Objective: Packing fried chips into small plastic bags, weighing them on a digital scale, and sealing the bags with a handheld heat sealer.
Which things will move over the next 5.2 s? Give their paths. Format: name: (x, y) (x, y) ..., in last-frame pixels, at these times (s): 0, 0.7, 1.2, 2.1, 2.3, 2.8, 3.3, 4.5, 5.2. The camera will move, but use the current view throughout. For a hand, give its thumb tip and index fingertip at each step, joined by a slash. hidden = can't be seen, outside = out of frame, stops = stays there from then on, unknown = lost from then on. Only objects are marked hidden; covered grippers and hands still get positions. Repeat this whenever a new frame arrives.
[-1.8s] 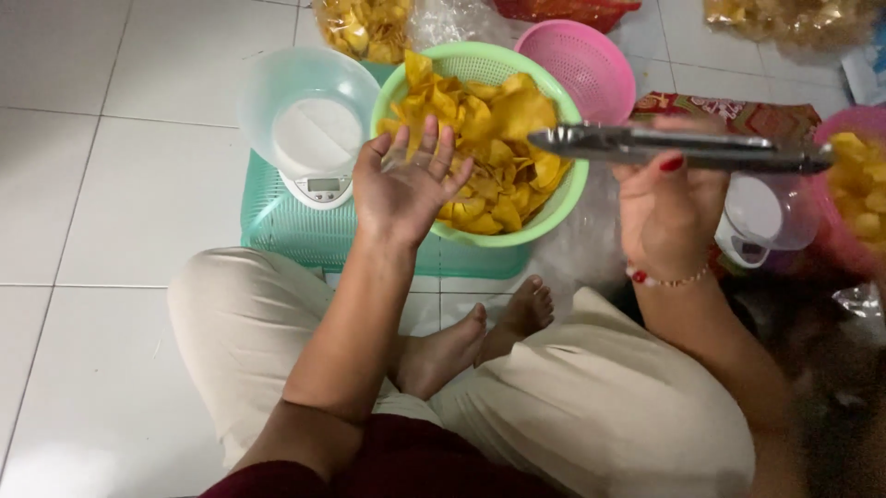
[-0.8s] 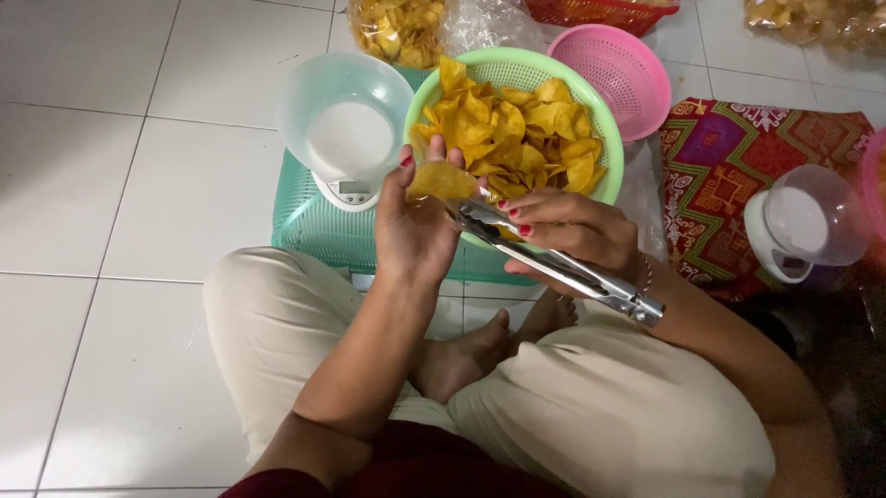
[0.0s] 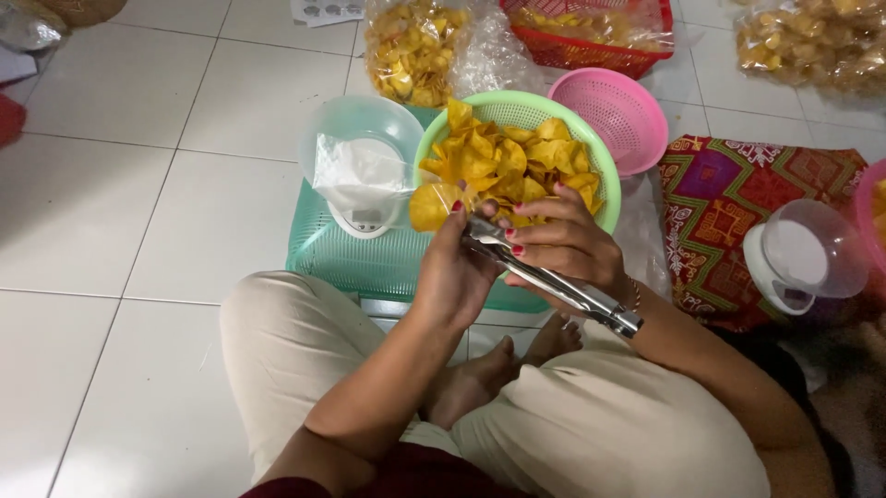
small clear plastic bag: (381, 177) (393, 183) (386, 154) (419, 182) (404, 186) (381, 185) (364, 182) (384, 196) (420, 190)
round yellow fried chip: (435, 206) (440, 210) (434, 209) (442, 208) (445, 214) (417, 205) (400, 202) (411, 205) (452, 209)
left hand: (458, 207)/(491, 206) (410, 198)/(397, 181) (432, 207)/(455, 183) (436, 208)/(464, 184) (421, 202)/(455, 178) (394, 195)/(420, 173) (371, 187)/(394, 184) (384, 190)/(424, 173) (435, 204)/(479, 191)

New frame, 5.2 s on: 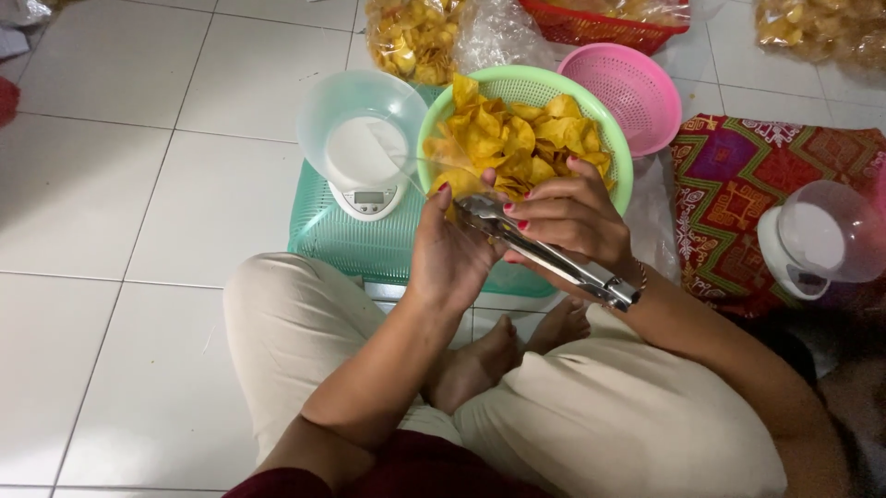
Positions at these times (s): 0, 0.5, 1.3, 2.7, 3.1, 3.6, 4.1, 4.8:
metal tongs: (545, 253) (541, 254) (554, 260) (550, 258) (565, 248) (586, 252) (532, 253) (534, 258)
small clear plastic bag: (422, 169) (412, 181) (382, 178) (436, 197) (442, 212) (409, 191) (428, 207) (460, 217)
round yellow fried chip: (455, 190) (440, 189) (380, 167) (428, 173) (427, 194) (386, 182) (429, 189) (431, 187)
left hand: (439, 184)/(484, 170) (412, 181)/(459, 163) (380, 170)/(409, 155) (415, 177)/(430, 156) (384, 172)/(428, 158) (336, 160)/(376, 154) (386, 171)/(431, 155) (429, 186)/(468, 171)
right hand: (500, 252)/(519, 234) (493, 260)/(514, 234) (504, 275)/(536, 233) (511, 257)/(526, 240) (526, 257)/(543, 233) (531, 269)/(558, 234) (498, 271)/(510, 238) (506, 256)/(507, 238)

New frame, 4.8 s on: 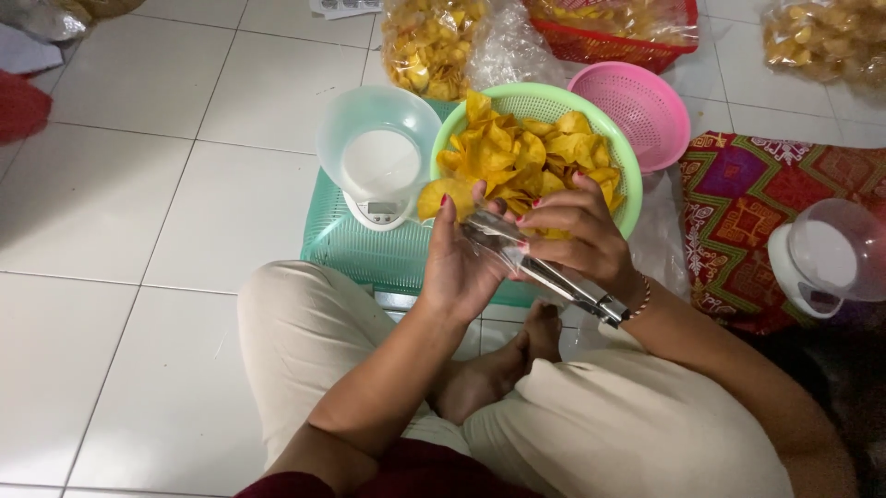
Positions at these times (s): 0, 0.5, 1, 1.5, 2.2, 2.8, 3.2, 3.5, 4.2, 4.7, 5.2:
metal tongs: (543, 270) (523, 253) (525, 261) (539, 258) (527, 265) (528, 267) (527, 262) (537, 263) (570, 255) (561, 259) (574, 260)
small clear plastic bag: (471, 228) (449, 220) (446, 214) (453, 201) (450, 217) (435, 224) (433, 223) (434, 223) (402, 204) (409, 208) (355, 193)
round yellow fried chip: (443, 199) (417, 191) (417, 187) (430, 175) (419, 192) (399, 196) (396, 197) (393, 195) (353, 194) (375, 193) (320, 194)
left hand: (441, 198)/(480, 184) (417, 189)/(454, 177) (420, 185)/(455, 172) (446, 193)/(479, 181) (426, 194)/(437, 176) (390, 189)/(408, 179) (379, 187)/(402, 177) (377, 187)/(400, 178) (336, 186)/(360, 174) (355, 181)/(378, 170) (297, 193)/(321, 179)
right hand: (515, 267)/(517, 249) (505, 274)/(509, 238) (508, 270)/(513, 248) (515, 263)/(520, 240) (513, 275)/(513, 252) (511, 284)/(514, 249) (518, 277)/(521, 243) (522, 279)/(527, 242) (543, 284)/(573, 227) (540, 274)/(547, 243) (555, 303)/(578, 230)

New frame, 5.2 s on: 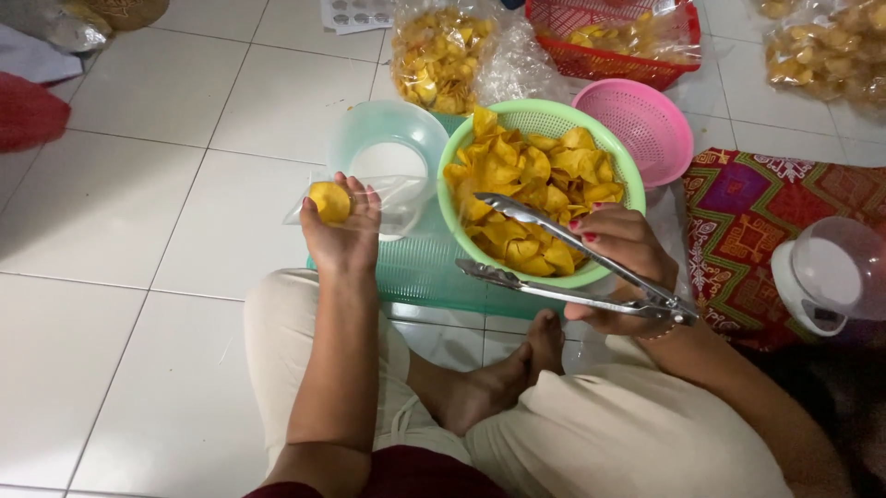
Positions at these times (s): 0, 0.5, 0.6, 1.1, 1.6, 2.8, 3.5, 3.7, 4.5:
metal tongs: (579, 271) (560, 288) (560, 291) (564, 285) (585, 264) (574, 266) (584, 237) (554, 253) (577, 223)
small clear plastic bag: (363, 202) (409, 217) (414, 218) (395, 195) (386, 209) (407, 222) (403, 233) stops
round yellow fried chip: (328, 202) (365, 203) (366, 205) (363, 184) (353, 191) (378, 194) stops
left hand: (306, 201)/(330, 187) (342, 198)/(366, 191) (344, 199)/(367, 191) (351, 191)/(372, 172) (330, 191)/(359, 176) (356, 190)/(385, 181) (347, 197)/(376, 185) (349, 198)/(376, 188) (354, 195)/(381, 185)
right hand: (559, 313)/(582, 242) (539, 308)/(541, 275) (538, 310)/(540, 279) (547, 304)/(547, 272) (563, 291)/(582, 245) (553, 291)/(571, 245) (556, 250)/(579, 210) (533, 262)/(543, 235) (556, 236)/(577, 205)

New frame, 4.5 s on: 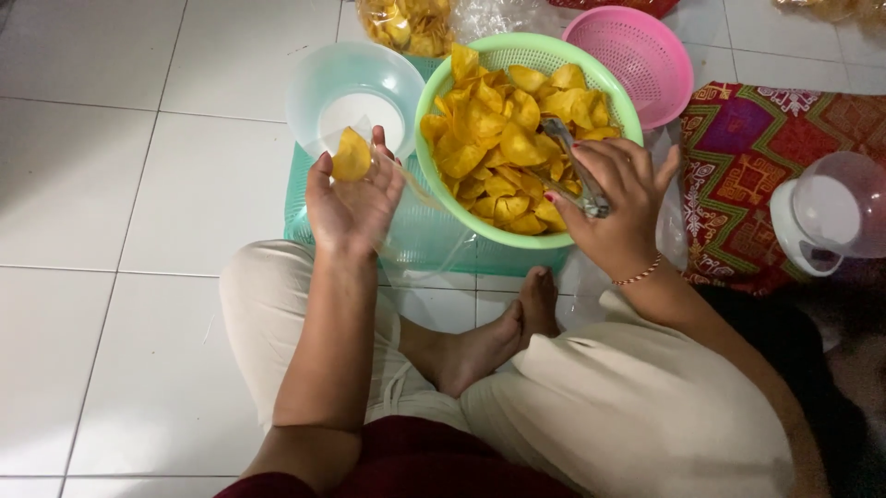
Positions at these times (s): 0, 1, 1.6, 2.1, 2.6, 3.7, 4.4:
metal tongs: (570, 173) (567, 196) (572, 188) (612, 154) (615, 141) stops
right hand: (548, 189)/(570, 153) (543, 210)/(559, 183) (547, 205)/(577, 166) (621, 153)/(625, 151) (630, 139)/(627, 137) (629, 147)/(629, 140) (628, 138)/(624, 133)

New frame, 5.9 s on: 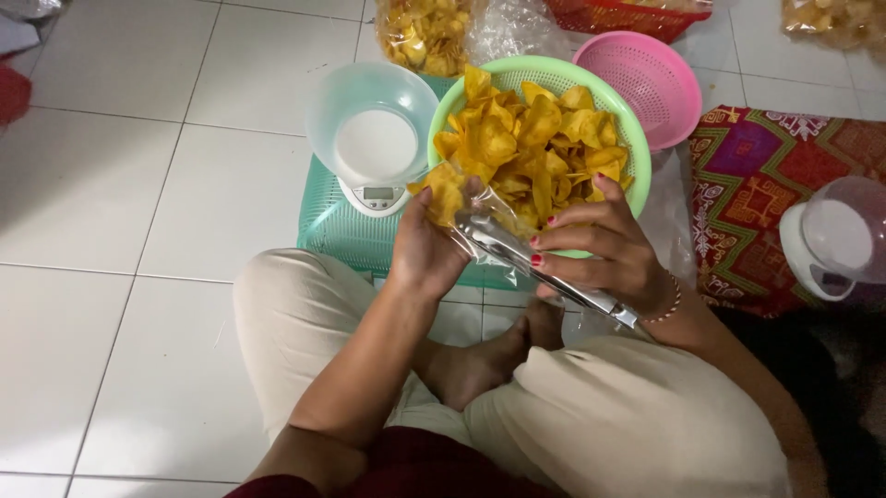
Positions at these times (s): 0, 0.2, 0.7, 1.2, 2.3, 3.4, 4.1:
metal tongs: (545, 273) (548, 271) (603, 260) (610, 260) (604, 299) (566, 215) (562, 219)
small clear plastic bag: (478, 225) (472, 220) (396, 191) (432, 209) (417, 215) (417, 216) (429, 219)
round yellow fried chip: (435, 191) (433, 190) (343, 175) (389, 180) (374, 183) (367, 183) (380, 186)
yellow fried chip: (447, 202) (444, 200) (355, 182) (403, 193) (382, 190) (375, 191) (388, 195)
left hand: (423, 190)/(457, 177) (421, 187)/(453, 176) (346, 175)/(363, 158) (383, 184)/(403, 163) (345, 181)/(378, 161) (342, 181)/(368, 162) (356, 184)/(381, 165)
right hand: (535, 290)/(534, 268) (534, 287)/(537, 267) (586, 294)/(603, 241) (585, 278)/(604, 244) (590, 329)/(584, 295) (541, 243)/(563, 176) (535, 249)/(560, 179)

